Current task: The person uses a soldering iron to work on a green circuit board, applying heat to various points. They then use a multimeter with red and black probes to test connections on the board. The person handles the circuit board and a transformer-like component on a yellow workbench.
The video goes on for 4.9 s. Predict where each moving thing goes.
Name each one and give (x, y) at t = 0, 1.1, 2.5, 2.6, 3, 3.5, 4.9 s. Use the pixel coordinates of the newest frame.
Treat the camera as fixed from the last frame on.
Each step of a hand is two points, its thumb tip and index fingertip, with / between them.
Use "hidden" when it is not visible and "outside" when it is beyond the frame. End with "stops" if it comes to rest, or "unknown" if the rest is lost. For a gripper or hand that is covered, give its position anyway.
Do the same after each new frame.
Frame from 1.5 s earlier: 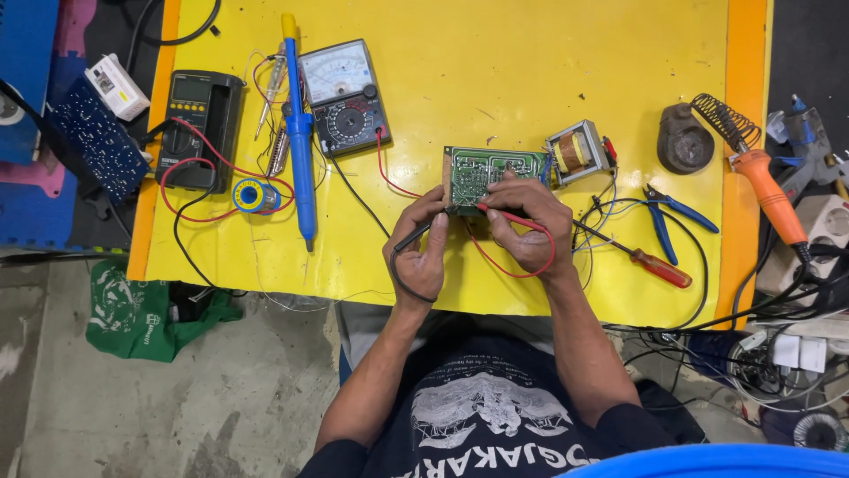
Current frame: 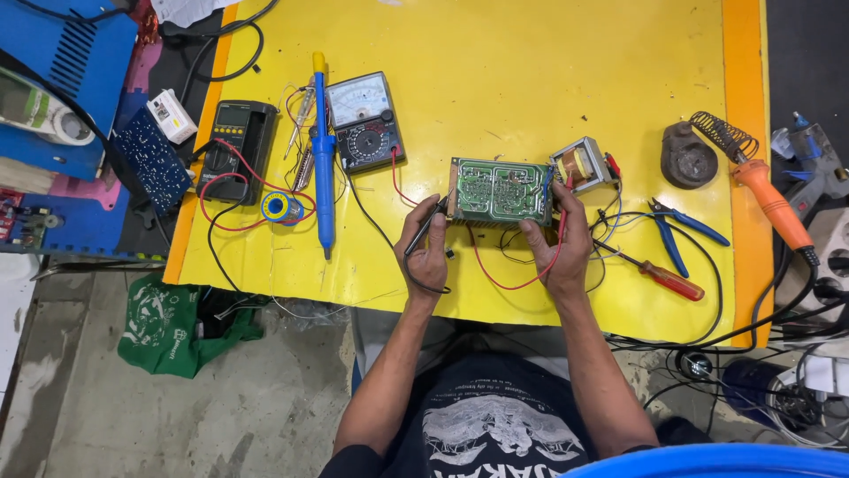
black multimeter probe: (423, 227) (424, 232) (414, 237) (411, 238) (420, 243) stops
red multimeter probe: (561, 226) (560, 230) (566, 231) (573, 231) (525, 229) (498, 239) (505, 233)
left hand: (437, 216)/(434, 198) (440, 219)/(438, 200) (432, 221)/(435, 204) (432, 221)/(437, 206) (445, 227)/(449, 217) stops
right hand: (521, 221)/(557, 186) (519, 223)/(556, 188) (528, 223)/(565, 189) (542, 220)/(577, 188) (523, 238)/(529, 207) (481, 231)/(483, 223) (487, 224)/(486, 217)

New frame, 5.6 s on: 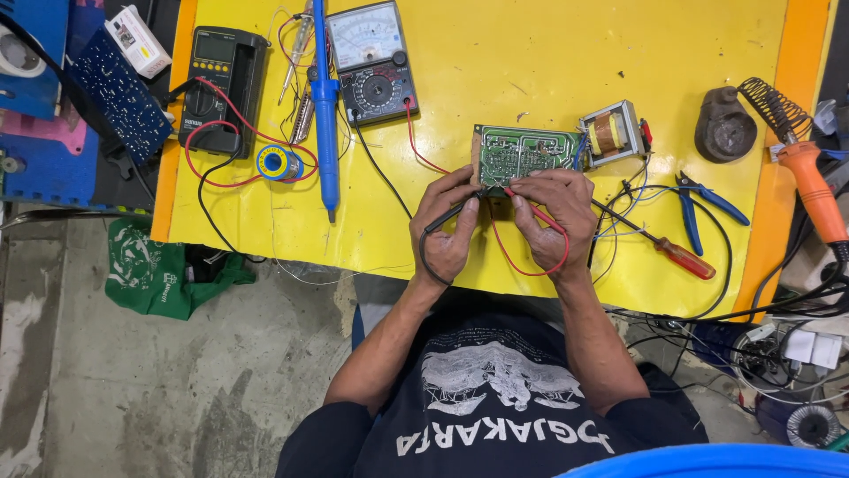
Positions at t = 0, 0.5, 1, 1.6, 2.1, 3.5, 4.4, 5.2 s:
black multimeter probe: (447, 215) (448, 214) (449, 214) (451, 213) (446, 215) (457, 207) (457, 189) (459, 187)
left hand: (473, 201)/(477, 189) (474, 201)/(478, 189) (475, 200)/(480, 189) (476, 199)/(480, 189) (474, 198)/(479, 188) (481, 197)/(482, 185) (484, 187)/(485, 179) (484, 186)/(485, 179)

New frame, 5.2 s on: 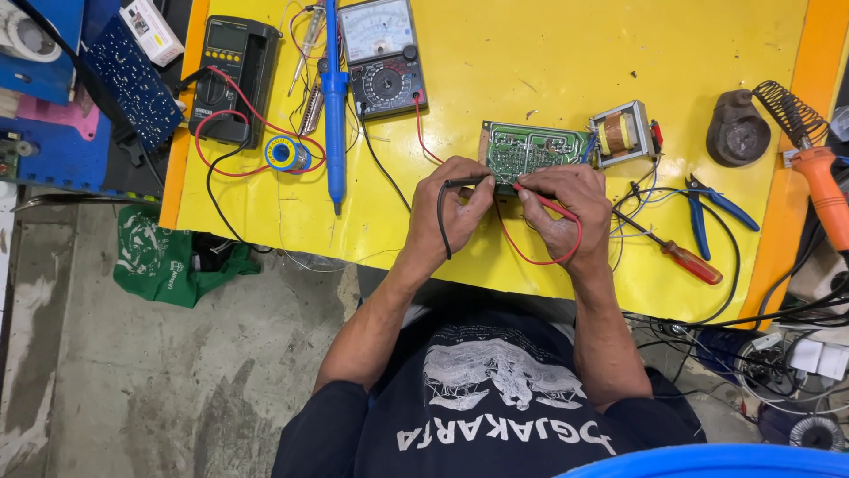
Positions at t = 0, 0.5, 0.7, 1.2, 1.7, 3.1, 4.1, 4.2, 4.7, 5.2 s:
black multimeter probe: (466, 182) (465, 182) (462, 182) (464, 183) (464, 182) (468, 185) (444, 202) (448, 207) (477, 213) (494, 212)
red multimeter probe: (543, 199) (542, 199) (543, 199) (543, 200) (541, 200) (541, 202) (621, 214) (618, 211) (602, 203) (593, 217)
left hand: (492, 182)/(492, 175) (491, 182)/(491, 175) (489, 179)/(490, 174) (490, 180)/(491, 175) (490, 181)/(491, 176) (493, 184)/(492, 178) (470, 189)/(476, 173) (476, 193)/(481, 175) (501, 199)/(502, 180) (520, 201)/(519, 180)
right hand: (518, 192)/(520, 185) (518, 192)/(521, 184) (518, 192)/(521, 184) (518, 192)/(521, 184) (517, 192)/(519, 184) (518, 192)/(520, 185) (602, 190)/(620, 168) (594, 191)/(618, 167) (595, 203)/(611, 179) (580, 209)/(586, 196)

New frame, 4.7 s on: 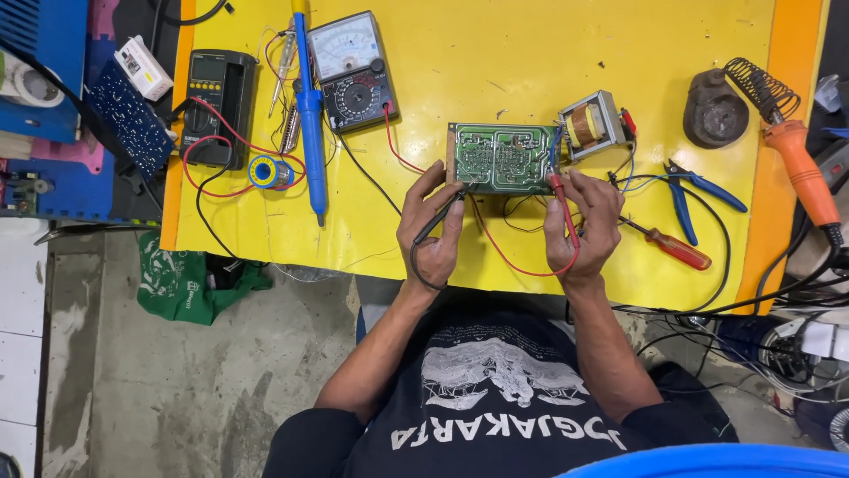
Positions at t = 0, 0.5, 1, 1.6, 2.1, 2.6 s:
black multimeter probe: (436, 218) (455, 216) (454, 217) (465, 221) stops
red multimeter probe: (561, 199) (552, 214) (525, 219) (548, 220) (559, 213) (572, 208)
left hand: (458, 203)/(459, 184) (478, 203)/(476, 183) (475, 203)/(473, 184) (486, 207)/(486, 188) stops
right hand: (555, 200)/(568, 175) (538, 207)/(543, 194) (514, 213)/(519, 200) (534, 212)/(540, 199) (547, 204)/(552, 192) (561, 198)/(565, 187)

